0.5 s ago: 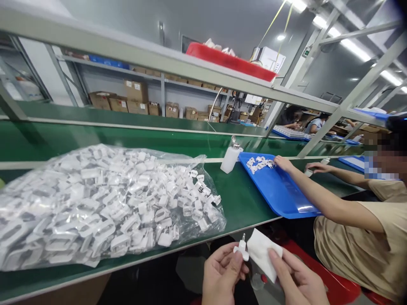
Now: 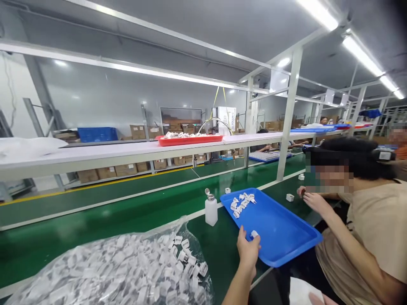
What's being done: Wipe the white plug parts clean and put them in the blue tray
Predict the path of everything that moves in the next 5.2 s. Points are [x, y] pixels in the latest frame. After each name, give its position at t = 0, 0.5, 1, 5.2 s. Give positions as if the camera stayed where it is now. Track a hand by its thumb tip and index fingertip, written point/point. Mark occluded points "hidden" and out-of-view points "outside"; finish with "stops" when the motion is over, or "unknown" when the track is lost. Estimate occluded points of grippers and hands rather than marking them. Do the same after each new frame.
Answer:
white wiping cloth: hidden [270, 282] [255, 278] outside
white plug part: [255, 235] [254, 210] [254, 210] hidden
white plug part: hidden hidden [230, 268] outside
left hand: [259, 235]/[247, 227] [204, 270]/[213, 266] [224, 264]/[230, 250] outside

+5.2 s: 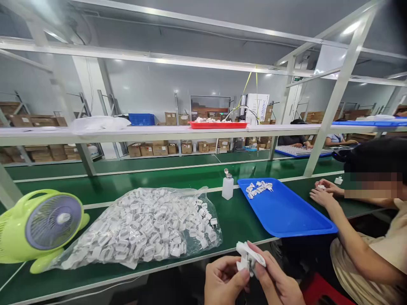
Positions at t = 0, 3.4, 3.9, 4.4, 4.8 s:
white wiping cloth: [252, 253] [260, 228] [260, 230] [260, 233] [258, 225]
white plug part: [244, 265] [251, 226] [279, 212] stops
left hand: [250, 271]/[249, 264] [253, 239]/[254, 231] [264, 217]/[263, 206] [223, 218]/[219, 216] [228, 233]/[234, 217]
right hand: [257, 262]/[249, 244] [263, 222]/[262, 222] unknown

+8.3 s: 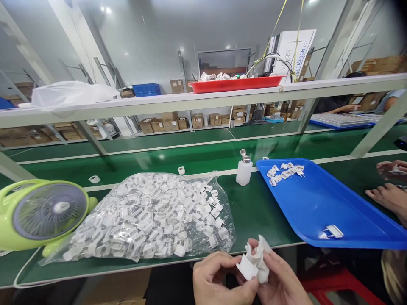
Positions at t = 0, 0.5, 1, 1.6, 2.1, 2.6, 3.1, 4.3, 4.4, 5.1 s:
white wiping cloth: [259, 258] [254, 247] [248, 245] [242, 242] [242, 237] [257, 237] [231, 236] [307, 249] [318, 256] [297, 241]
white plug part: [247, 268] [243, 266] [240, 256] [234, 251] [232, 243] [224, 238] [227, 240] [263, 207] [275, 198] [299, 202]
left hand: [253, 276]/[243, 269] [248, 269]/[242, 267] [250, 259]/[240, 257] [234, 246]/[237, 248] [243, 250]/[230, 237] [230, 245]/[218, 233] [222, 238]/[227, 241] [268, 210]/[267, 202] [282, 201]/[282, 195] [297, 228]/[295, 224]
right hand: [263, 249]/[253, 239] [268, 260]/[258, 239] unknown

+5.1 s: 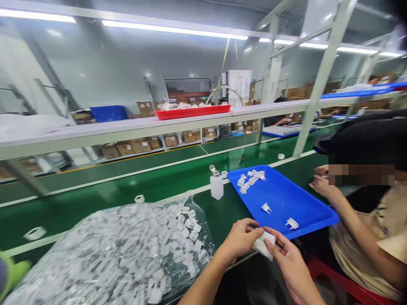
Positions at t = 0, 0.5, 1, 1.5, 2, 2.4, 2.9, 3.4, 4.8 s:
white wiping cloth: [265, 244] [228, 217] [229, 208] [235, 206] [236, 206] [236, 206] [236, 206] hidden [229, 221]
white dispenser bottle with metal cap: [217, 186] [217, 186] [216, 187] [219, 194] [223, 197] [221, 197] [221, 197] [213, 191] [213, 192]
left hand: [262, 231]/[262, 228] [222, 199]/[217, 192] [218, 185]/[214, 183] [217, 197]/[216, 190] [211, 196]/[219, 190] [217, 195]/[218, 189] [219, 195]/[218, 189] [215, 191]/[211, 188] [228, 216]/[228, 223]
right hand: [265, 239]/[263, 227] [228, 211]/[227, 215] [231, 203]/[230, 204] [235, 202]/[233, 199] [237, 200]/[234, 197] unknown

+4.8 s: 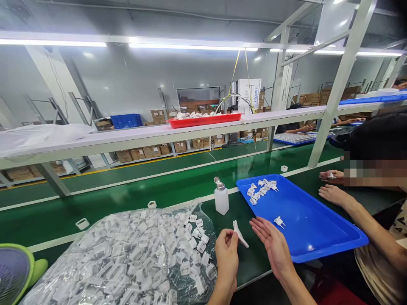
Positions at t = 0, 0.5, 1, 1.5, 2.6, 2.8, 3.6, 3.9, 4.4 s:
white wiping cloth: [240, 234] [245, 235] [248, 238] [254, 245] [267, 254] [246, 256] [245, 248] [245, 246] [237, 264]
white plug part: hidden hidden hidden hidden [241, 257] [241, 258] [243, 261] [238, 255] [232, 272]
left hand: [239, 229]/[239, 235] [239, 231]/[238, 237] [241, 236]/[240, 243] [229, 257]/[232, 248] [235, 266]/[238, 243] [236, 264]/[245, 254] [239, 282]/[246, 256] [237, 266]/[236, 247] [229, 261]/[234, 259]
right hand: [263, 221]/[256, 218] [265, 228]/[254, 221] [269, 231]/[264, 231] [257, 235]/[253, 235] [266, 252]/[262, 246] [251, 261]/[244, 249] unknown

